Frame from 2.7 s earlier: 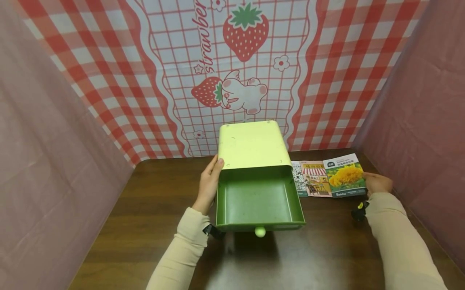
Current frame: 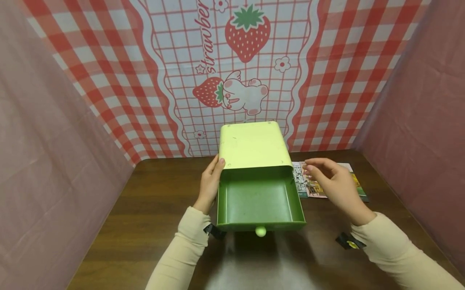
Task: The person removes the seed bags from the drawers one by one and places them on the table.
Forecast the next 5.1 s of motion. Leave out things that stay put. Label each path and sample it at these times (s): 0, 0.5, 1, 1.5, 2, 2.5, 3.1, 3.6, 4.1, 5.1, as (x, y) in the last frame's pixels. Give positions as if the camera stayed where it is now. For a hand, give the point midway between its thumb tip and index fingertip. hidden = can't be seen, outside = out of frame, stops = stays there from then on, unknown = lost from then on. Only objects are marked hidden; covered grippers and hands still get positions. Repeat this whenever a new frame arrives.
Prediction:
green drawer with round knob: (259, 201) (259, 201) (259, 201) (259, 201) (260, 202) (260, 201) (259, 193) (257, 184) (256, 177) (256, 174)
right hand: (309, 165) (286, 203) (276, 233) (266, 242) (260, 232) (260, 228) (258, 212) (256, 194) (255, 180) (259, 189)

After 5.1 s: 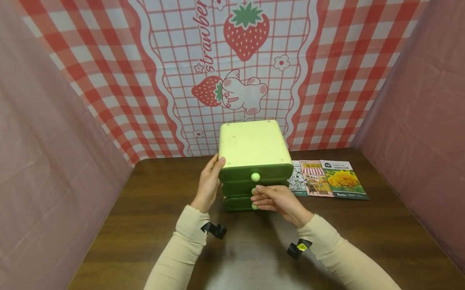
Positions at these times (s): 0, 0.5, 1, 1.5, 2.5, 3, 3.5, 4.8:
green drawer with round knob: (251, 189) (254, 189) (255, 189) (257, 196) (260, 211) (260, 215) stops
right hand: (258, 188) (257, 194) (257, 192) (259, 202) (262, 232) (263, 241) (263, 250) (269, 202)

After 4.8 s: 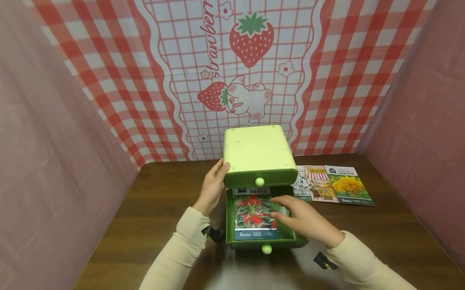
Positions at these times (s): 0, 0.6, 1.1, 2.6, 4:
right hand: (273, 206) (267, 208) (264, 211) (272, 197) (282, 203)

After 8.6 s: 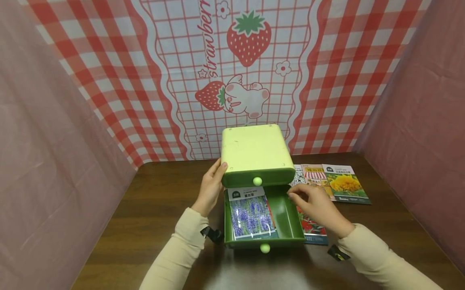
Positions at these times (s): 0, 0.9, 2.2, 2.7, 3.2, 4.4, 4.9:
lavender seed packet: (251, 213) (250, 214) (247, 214) (248, 213) (252, 212) (285, 219) (313, 216)
right hand: (292, 194) (260, 214) (269, 196) (265, 210) (270, 205) (304, 213) (326, 209)

